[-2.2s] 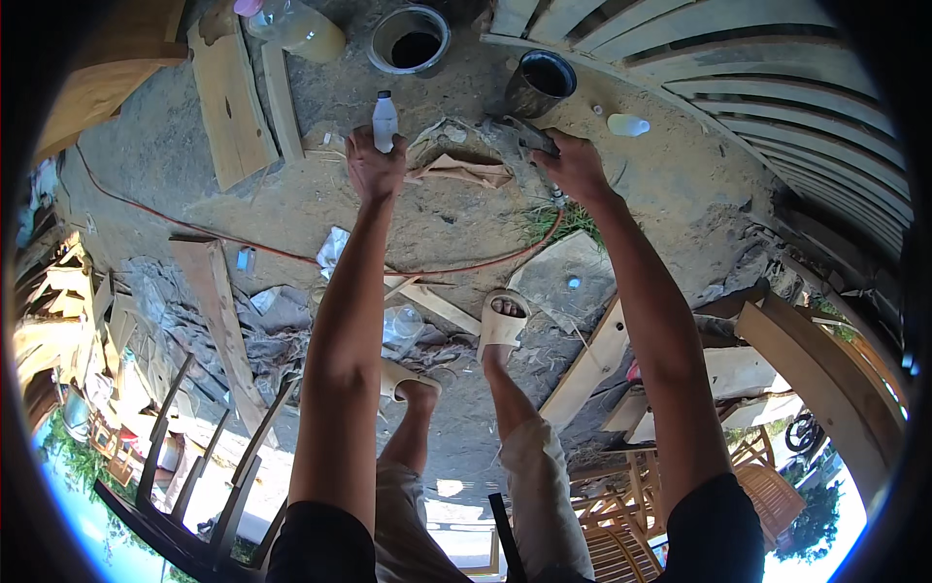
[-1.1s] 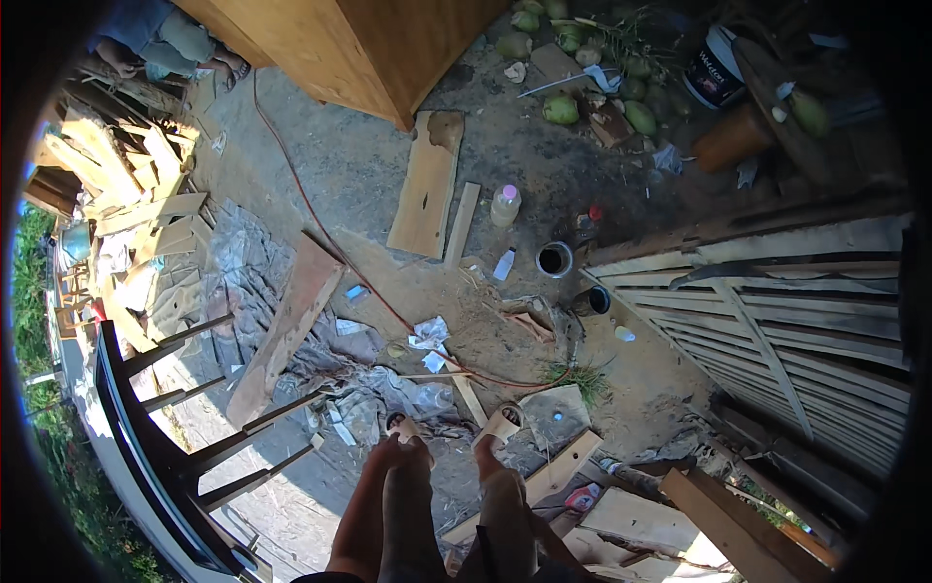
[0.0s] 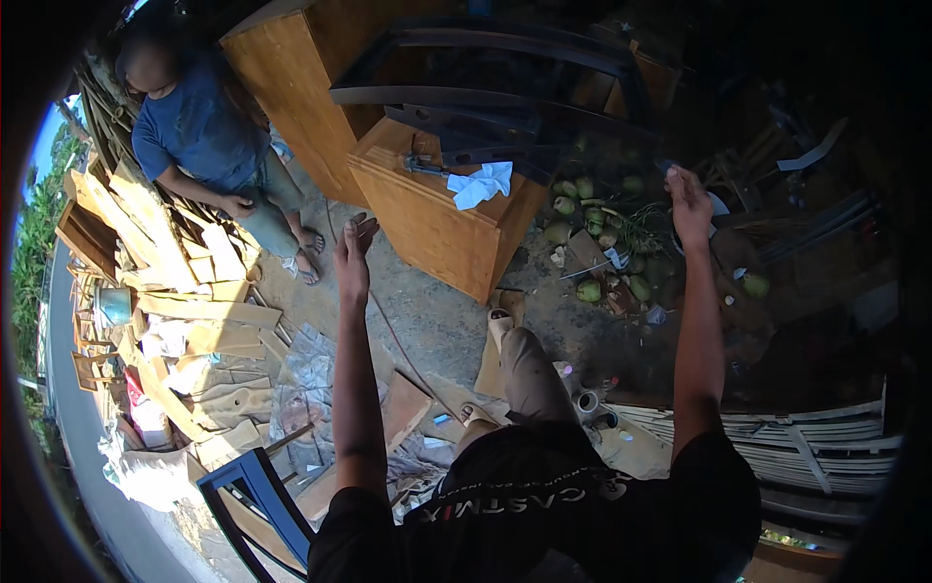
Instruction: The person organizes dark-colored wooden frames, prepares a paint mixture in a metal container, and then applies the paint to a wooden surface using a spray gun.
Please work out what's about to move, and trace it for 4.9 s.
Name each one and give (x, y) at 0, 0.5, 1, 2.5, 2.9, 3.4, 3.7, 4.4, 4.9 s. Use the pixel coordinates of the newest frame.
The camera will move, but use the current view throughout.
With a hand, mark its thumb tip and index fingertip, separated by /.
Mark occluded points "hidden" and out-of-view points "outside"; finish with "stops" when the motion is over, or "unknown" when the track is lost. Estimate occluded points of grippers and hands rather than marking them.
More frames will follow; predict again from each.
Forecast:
large dark wooden frame: (495, 85) (503, 85) (518, 80) (559, 366) (538, 437) (608, 561) (646, 570) outside outside
left hand: (346, 223)/(363, 216) (359, 84)/(342, 99) (372, 80)/(361, 95) (397, 379)/(434, 378) (414, 387)/(434, 390) (404, 413)/(402, 413) (498, 434)/(489, 424) outside/(686, 571) outside/(687, 577)
right hand: (672, 172)/(672, 169) (642, 98)/(641, 113) (670, 95)/(673, 108) (673, 500)/(732, 371) (618, 545)/(665, 479) outside/(641, 574) outside outside outside

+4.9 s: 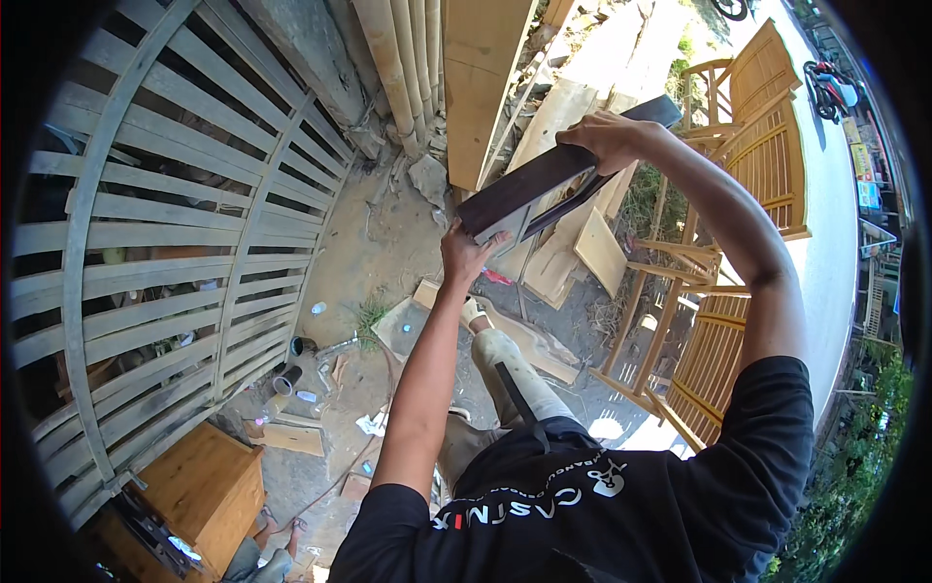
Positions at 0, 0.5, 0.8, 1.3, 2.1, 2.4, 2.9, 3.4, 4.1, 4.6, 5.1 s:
large dark wooden frame: (561, 178) (520, 143) (545, 147) (554, 121) (505, 172) (516, 211) stops
left hand: (505, 235)/(482, 217) (487, 203)/(464, 189) (512, 208)/(489, 193) (539, 190)/(510, 174) (481, 256)/(463, 246) (353, 434)/(364, 435) outside outside (167, 567)/(173, 556) (159, 553)/(161, 537) (162, 577)/(159, 562)
right hand: (600, 168)/(568, 149) (557, 110)/(537, 95) (578, 105)/(547, 92) (577, 83)/(554, 68) (581, 80)/(556, 49) (511, 260)/(500, 246) (333, 384)/(335, 379) (207, 485)/(208, 479) (126, 521)/(121, 497) (128, 512)/(128, 502) (123, 540)/(123, 527)

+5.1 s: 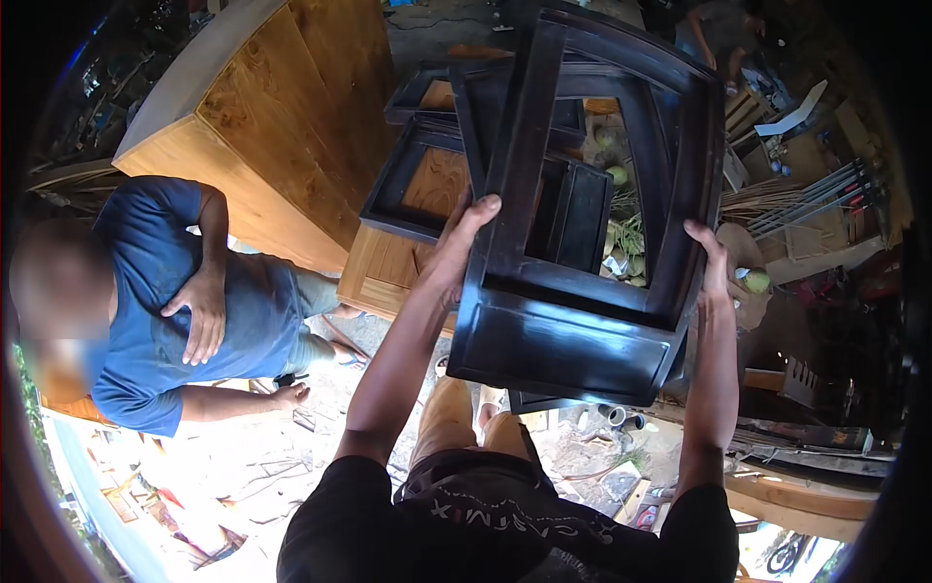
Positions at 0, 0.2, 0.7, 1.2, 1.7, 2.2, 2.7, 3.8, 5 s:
pair of small dark wooden frames: (585, 211) (668, 309) (673, 503) outside outside outside (685, 572) (674, 549) (670, 557)
left hand: (494, 203)/(494, 190) (579, 301)/(577, 271) (631, 453)/(641, 449) (660, 577)/(674, 560) (664, 582)/outside outside/(674, 582) (692, 563)/(700, 550) (681, 546)/(691, 531) (671, 567)/(683, 550)
right hand: (690, 226)/(674, 223) (728, 385)/(726, 365) outside/(664, 578) outside outside outside outside (669, 566)/(663, 563) (660, 568)/(653, 568)

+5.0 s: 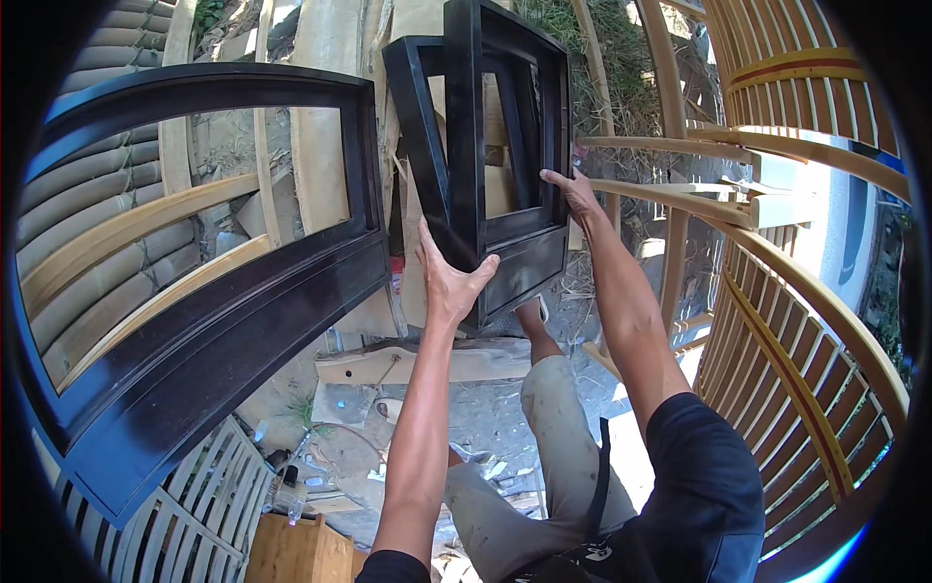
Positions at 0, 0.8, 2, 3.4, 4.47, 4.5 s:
pair of small dark wooden frames: (495, 160) (539, 165) hidden hidden hidden hidden
left hand: (495, 259)/(420, 219) (557, 229)/(486, 196) unknown
right hand: (543, 174)/(550, 166) (577, 169)/(590, 178) (418, 413)/(423, 382) outside outside/(216, 576) outside/(218, 575)

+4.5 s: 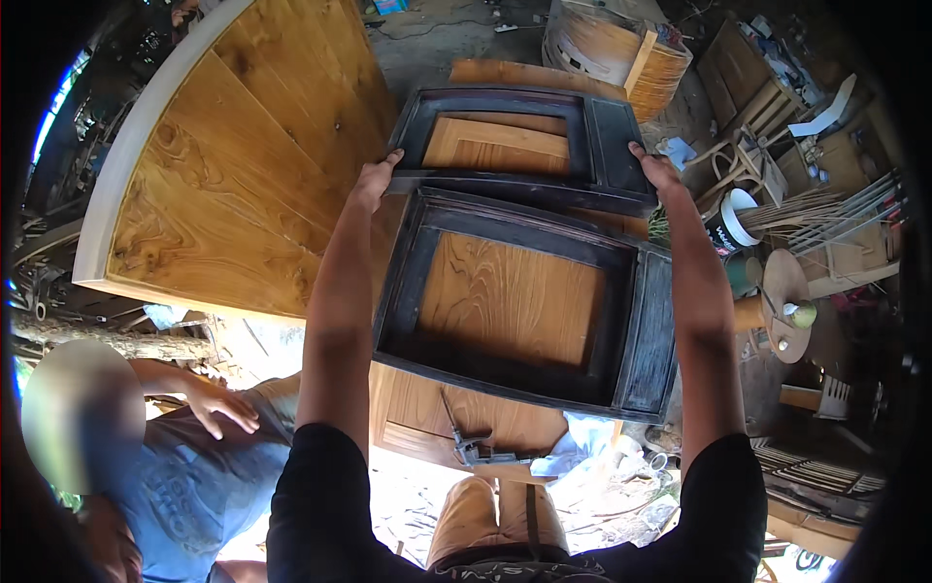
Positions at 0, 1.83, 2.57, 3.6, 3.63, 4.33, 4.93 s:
small dark wooden frame: (517, 146) (510, 313) (474, 442) outside outside outside outside
small dark wooden frame: (521, 302) (521, 315) (500, 428) outside outside outside outside
left hand: (403, 147)/(398, 162) (372, 241)/(406, 251) (285, 401)/(330, 370) outside outside outside outside
right hand: (633, 143)/(648, 153) (707, 316)/(690, 305) (830, 367)/(806, 328) (576, 555)/(543, 509) (549, 565)/(518, 520) outside outside

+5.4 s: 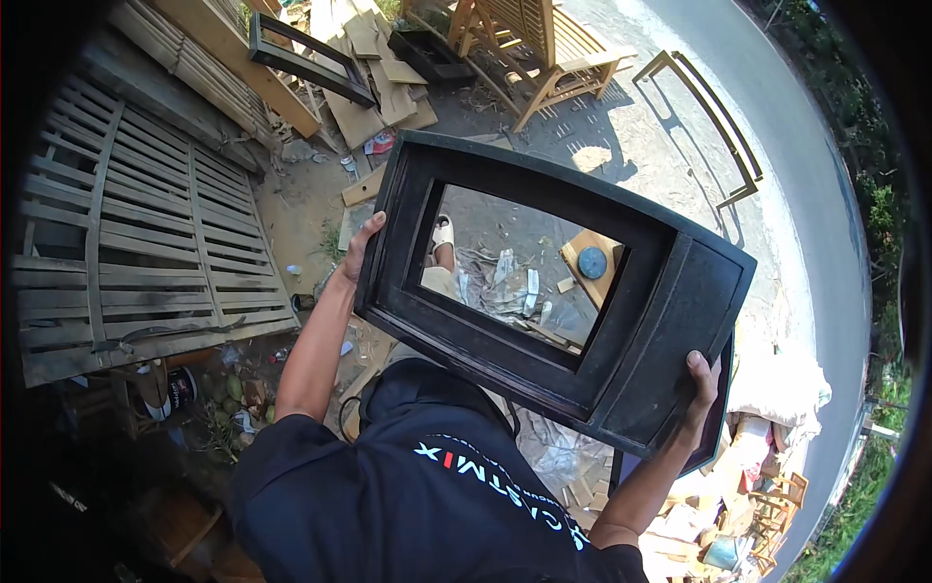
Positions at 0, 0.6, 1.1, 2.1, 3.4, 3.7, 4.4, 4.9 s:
small dark wooden frame: (550, 284) (421, 84) (411, 45) (427, 55) hidden hidden hidden hidden
small dark wooden frame: (542, 289) (416, 87) (409, 47) (425, 57) hidden hidden hidden hidden
left hand: (383, 210)/(419, 215) (348, 69)/(357, 77) (363, 27)/(355, 36) (401, 27)/(399, 37) outside (173, 51)/(175, 47) (219, 228)/(223, 231) (422, 240)/(419, 241)
right hand: (696, 353)/(701, 323) (521, 86)/(515, 100) (477, 48)/(474, 61) (483, 72)/(477, 84) (408, 95)/(415, 96) (336, 145)/(338, 144) (314, 210)/(316, 207) (321, 216)/(323, 209)

